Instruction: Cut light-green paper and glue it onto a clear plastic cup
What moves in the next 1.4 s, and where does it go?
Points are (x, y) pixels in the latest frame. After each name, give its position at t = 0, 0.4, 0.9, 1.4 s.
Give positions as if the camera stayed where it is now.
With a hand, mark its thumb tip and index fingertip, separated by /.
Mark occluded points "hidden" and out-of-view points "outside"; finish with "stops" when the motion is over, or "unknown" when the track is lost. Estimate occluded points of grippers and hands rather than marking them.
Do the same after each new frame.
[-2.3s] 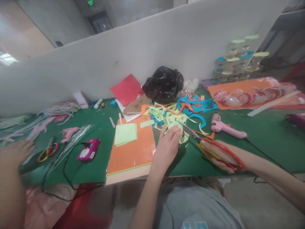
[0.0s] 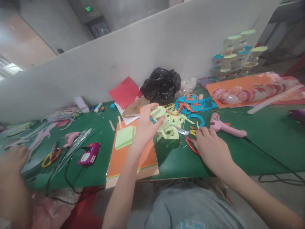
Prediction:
red and yellow scissors: (192, 137) (201, 133) stops
clear plastic cup with light-green paper ends: (158, 115) (164, 109) (158, 94) (158, 73)
left hand: (163, 116)/(159, 107) (169, 110)/(164, 99) (161, 93)/(155, 83) (162, 72)/(157, 58)
right hand: (195, 139)/(197, 137) (172, 124)/(173, 125) (172, 133)/(171, 135) (174, 120)/(175, 122)

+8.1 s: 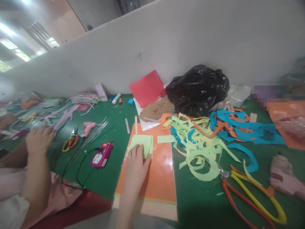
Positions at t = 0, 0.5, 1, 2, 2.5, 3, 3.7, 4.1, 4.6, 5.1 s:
light-green paper sheet: (142, 146) (147, 138) (215, 142) (239, 135) (221, 142) (220, 140) (233, 130) (217, 132) (223, 134) (219, 129)
ring-shaped light-green paper offcut: (203, 164) (203, 164) (203, 164) (185, 130) hidden hidden hidden hidden hidden hidden
left hand: (147, 154)/(144, 147) (139, 151)/(141, 142) (197, 142)/(198, 135) (175, 129)/(182, 124) (191, 139)/(193, 130) (210, 151)/(203, 155) (211, 150)/(207, 154) (210, 149)/(204, 161) (211, 150)/(206, 164) (201, 140)/(198, 149)

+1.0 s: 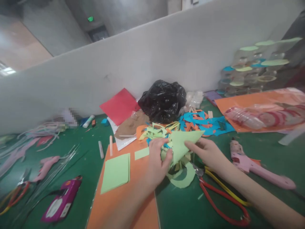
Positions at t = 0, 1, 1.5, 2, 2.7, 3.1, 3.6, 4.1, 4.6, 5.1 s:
light-green paper sheet: (183, 144) (198, 132) (186, 143) (186, 141) (193, 129) (182, 134) (186, 135) (182, 130) (168, 140) (171, 144)
ring-shaped light-green paper offcut: (182, 174) (159, 139) hidden hidden hidden hidden hidden hidden hidden hidden
left hand: (168, 148)/(168, 140) (147, 140)/(153, 134) (162, 146)/(164, 137) (180, 154)/(177, 160) (181, 153)/(180, 158) (181, 152)/(179, 167) (181, 153)/(180, 169) (172, 145)/(172, 156) (164, 140)/(160, 146) (168, 142)/(163, 152)
right hand: (183, 138)/(184, 143) (197, 130)/(194, 132) (187, 139)/(180, 141) (186, 140)/(186, 144) (187, 138)/(191, 147) (181, 149)/(185, 155) (193, 135)/(195, 145) (203, 124)/(203, 134) (178, 153)/(185, 165) (183, 154)/(175, 151)

